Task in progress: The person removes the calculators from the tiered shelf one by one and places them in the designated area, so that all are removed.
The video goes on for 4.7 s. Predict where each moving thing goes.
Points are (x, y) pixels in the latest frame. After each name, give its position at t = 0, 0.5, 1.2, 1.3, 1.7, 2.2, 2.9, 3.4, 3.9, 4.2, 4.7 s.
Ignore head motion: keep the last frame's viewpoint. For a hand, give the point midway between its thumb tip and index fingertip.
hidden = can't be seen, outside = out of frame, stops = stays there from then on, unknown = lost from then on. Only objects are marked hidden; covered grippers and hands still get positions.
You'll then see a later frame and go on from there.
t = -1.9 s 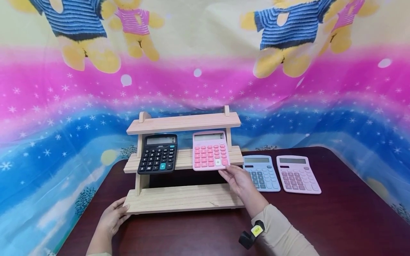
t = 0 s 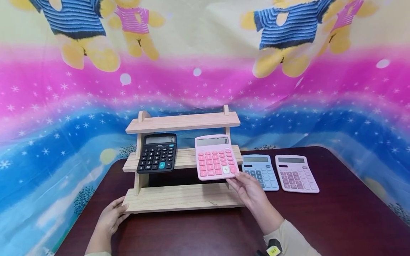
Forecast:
pink calculator with bright pink keys: (216, 157) (225, 159) (243, 166) (245, 166) (253, 173) (263, 182) (271, 197) (273, 205) (271, 210) stops
right hand: (237, 172) (248, 177) (268, 185) (270, 186) (281, 195) (290, 204) (298, 221) (300, 228) (299, 233) stops

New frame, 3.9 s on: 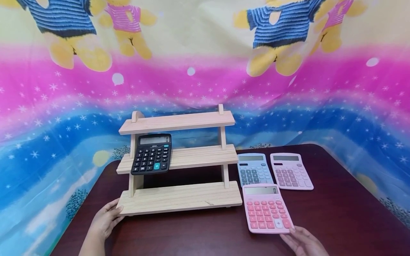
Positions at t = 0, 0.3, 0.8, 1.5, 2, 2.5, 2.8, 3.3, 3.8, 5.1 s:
right hand: (294, 230) (295, 231) (294, 233) (293, 238) (298, 240) (300, 235) (294, 226) (267, 209) (249, 201) (208, 181)

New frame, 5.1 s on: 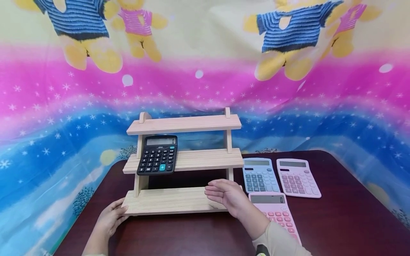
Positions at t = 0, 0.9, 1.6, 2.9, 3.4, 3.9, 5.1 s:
black calculator: (158, 155) (158, 155) (158, 155) (159, 155) (162, 157) (165, 161) (190, 168)
right hand: (212, 184) (191, 175) (177, 171) (173, 170) (178, 172) (182, 175) (213, 185)

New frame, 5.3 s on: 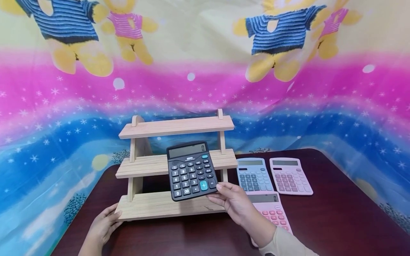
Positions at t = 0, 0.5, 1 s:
black calculator: (192, 170) (212, 171) (232, 174)
right hand: (216, 186) (237, 188) (256, 193)

